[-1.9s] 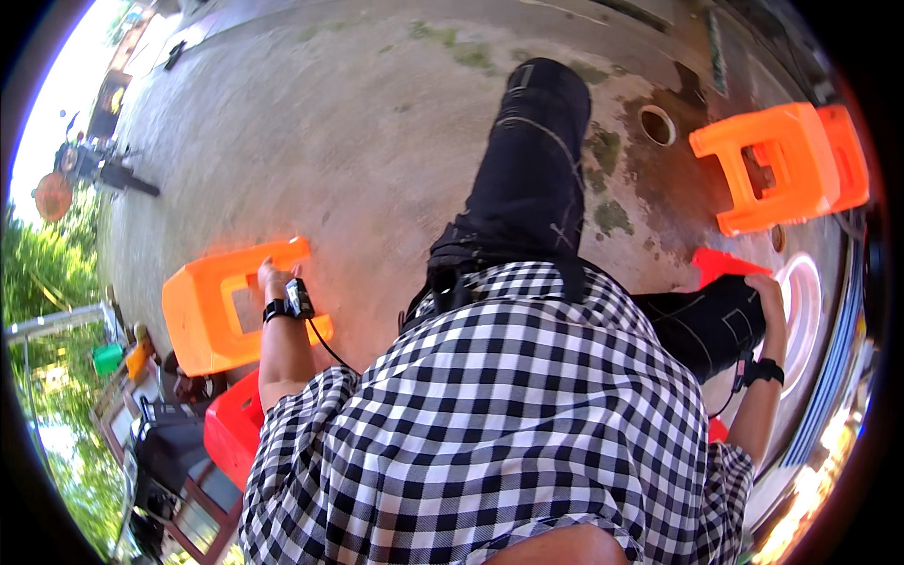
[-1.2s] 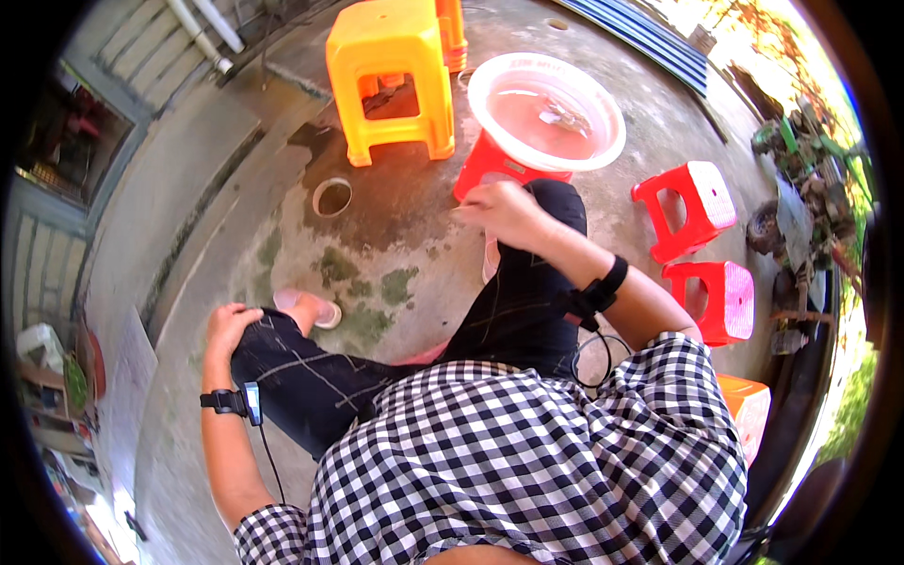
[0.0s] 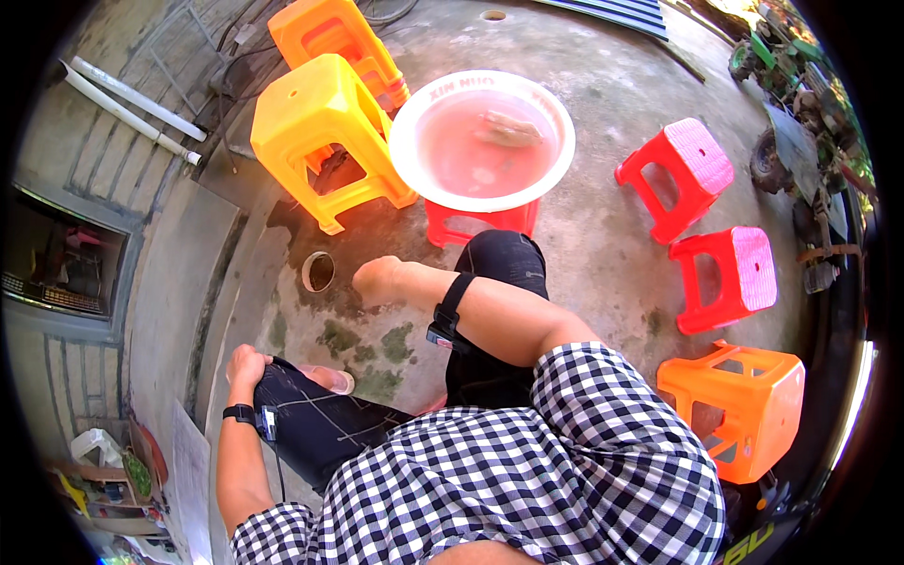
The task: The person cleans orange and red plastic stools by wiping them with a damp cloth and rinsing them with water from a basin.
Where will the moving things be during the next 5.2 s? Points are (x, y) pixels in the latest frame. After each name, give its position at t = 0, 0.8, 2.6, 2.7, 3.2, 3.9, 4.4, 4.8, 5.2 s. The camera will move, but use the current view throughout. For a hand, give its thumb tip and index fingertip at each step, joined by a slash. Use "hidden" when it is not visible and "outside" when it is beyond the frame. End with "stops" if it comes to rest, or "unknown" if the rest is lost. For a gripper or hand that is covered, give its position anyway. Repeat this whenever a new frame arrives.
yellow-orange plastic stool: (325, 134) (325, 134) (309, 124) (304, 128) (268, 171) (276, 175) (300, 167) (297, 162) (293, 166)
left hand: (269, 360)/(257, 358) (161, 427)/(77, 389) (307, 266)/(302, 259) (300, 266)/(297, 260) (301, 260)/(296, 255) (306, 247)/(299, 244) (287, 225)/(274, 225) (238, 160)/(235, 165) (236, 175)/(241, 177)
right hand: (370, 303)/(372, 298) (388, 295)/(390, 294) (352, 76)/(361, 85) (340, 84)/(353, 90) (304, 154)/(321, 154) (305, 145)/(326, 141) (354, 158)/(367, 157) (339, 176)/(354, 180) (333, 185)/(337, 181)

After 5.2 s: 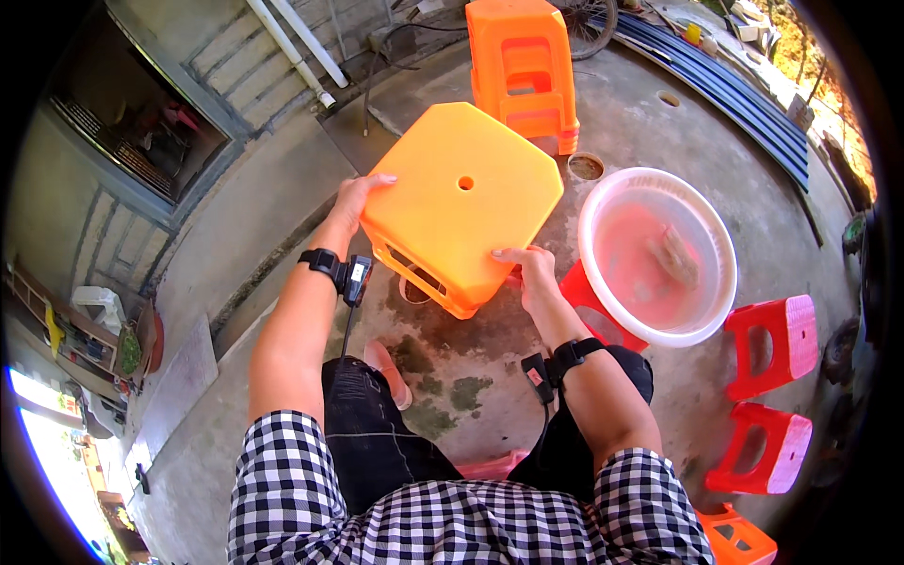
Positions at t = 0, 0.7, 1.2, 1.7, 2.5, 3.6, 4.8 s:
yellow-orange plastic stool: (459, 202) (431, 249) (442, 258) (420, 245) (431, 254) outside (213, 430)
yellow-orange plastic stool: hidden hidden hidden hidden (471, 361) (436, 290) (436, 290)
left hand: (391, 180)/(392, 182) (351, 225)/(361, 223) (360, 259)/(372, 255) (339, 254)/(353, 250) (345, 239)/(365, 237) (174, 334)/(197, 310) (159, 431)/(160, 420)
right hand: (502, 252)/(503, 246) (498, 212)/(502, 212) (526, 206)/(525, 239) (523, 192)/(523, 229) (538, 192)/(530, 225) (640, 259)/(614, 271) (605, 311)/(602, 322)

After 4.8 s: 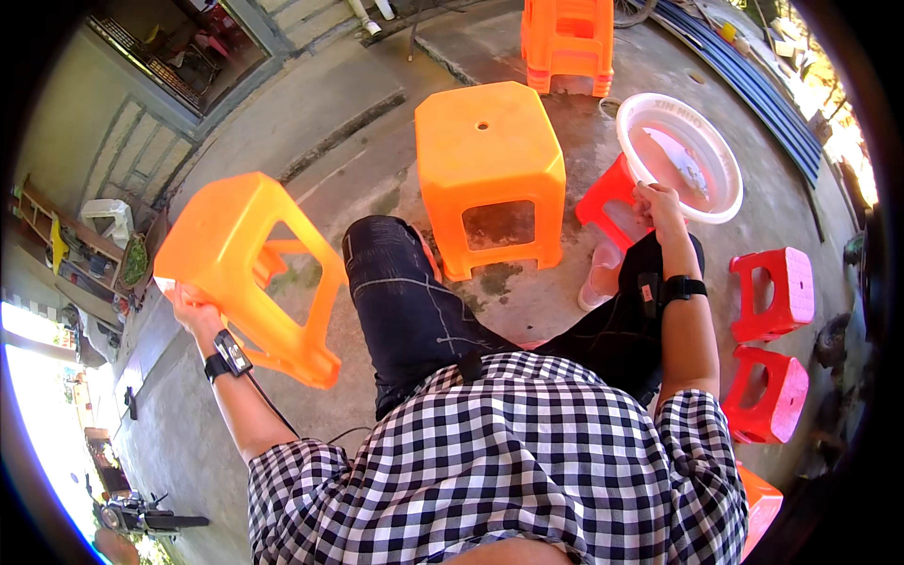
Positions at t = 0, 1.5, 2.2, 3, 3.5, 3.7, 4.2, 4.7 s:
yellow-orange plastic stool: (247, 271) (288, 286) stops
yellow-orange plastic stool: (489, 169) (489, 169) (490, 170) (489, 168) (493, 167) (498, 164) (498, 161) (503, 156)
pink and white cloth: (688, 169) (693, 175) (672, 200) (663, 186) (674, 170) (678, 169) (679, 179) (643, 166)
left hand: (181, 278)/(183, 272) (293, 193)/(287, 186) (421, 162)/(413, 158) (429, 161)/(417, 163) (432, 161)/(418, 163) (432, 160)/(419, 162) (434, 160)/(419, 160) (443, 158)/(422, 151)
right hand: (644, 183)/(640, 195) (700, 188)/(688, 163) (662, 200)/(671, 201) (651, 192)/(650, 190) (670, 152)/(671, 150) (669, 153)/(670, 147) (678, 149)/(684, 166) (643, 142)/(639, 146)

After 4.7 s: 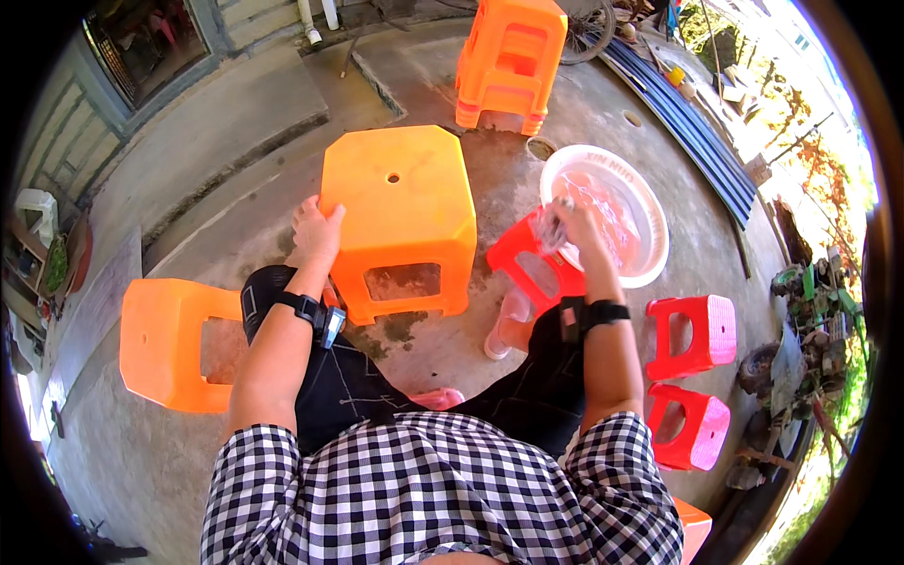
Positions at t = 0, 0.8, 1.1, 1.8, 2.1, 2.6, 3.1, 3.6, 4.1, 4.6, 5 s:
yellow-orange plastic stool: (398, 215) (341, 232) (341, 232) (341, 232) (351, 222) (361, 218) (377, 229) (376, 218) (384, 206) (387, 207) (410, 207)
pink and white cloth: (551, 226) (424, 277) (398, 281) (407, 243) (400, 222) (408, 190) (408, 197) (400, 188) (369, 210) (400, 212) (439, 191)
left hand: (336, 208)/(315, 198) (397, 255)/(401, 252) (398, 253)/(404, 248) (371, 221)/(362, 190) (341, 204)/(330, 194) (363, 216)/(352, 203) (360, 216)/(350, 205) (334, 207)/(325, 203) (321, 199)/(325, 208) (327, 202)/(339, 209) (340, 201)/(352, 213)
right hand: (554, 202)/(548, 205) (484, 285)/(481, 259) (444, 284)/(442, 256) (470, 199)/(463, 201) (411, 213)/(413, 199) (390, 206)/(392, 175) (622, 283)/(607, 262) (411, 214)/(401, 192) (368, 227)/(369, 195) (392, 234)/(398, 200) (425, 211)/(438, 178)

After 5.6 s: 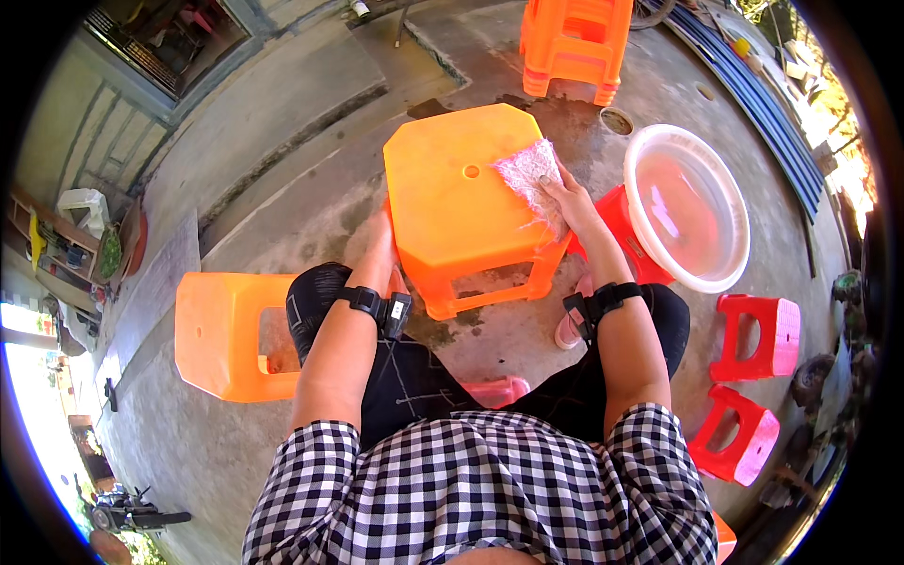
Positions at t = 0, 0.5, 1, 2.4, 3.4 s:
yellow-orange plastic stool: (475, 205) (469, 247) (480, 254) (479, 255) (489, 253)
pink and white cloth: (534, 181) (533, 259) (516, 198) (558, 167) (461, 199)
left hand: (387, 197)/(399, 205) (392, 213)/(399, 220) (418, 218)/(408, 219) (425, 219)/(403, 211) (445, 195)/(425, 180)
right hand: (538, 177)/(546, 158) (533, 271)/(560, 242) (482, 237)/(493, 197) (538, 183)/(546, 159) (522, 269)/(521, 226)

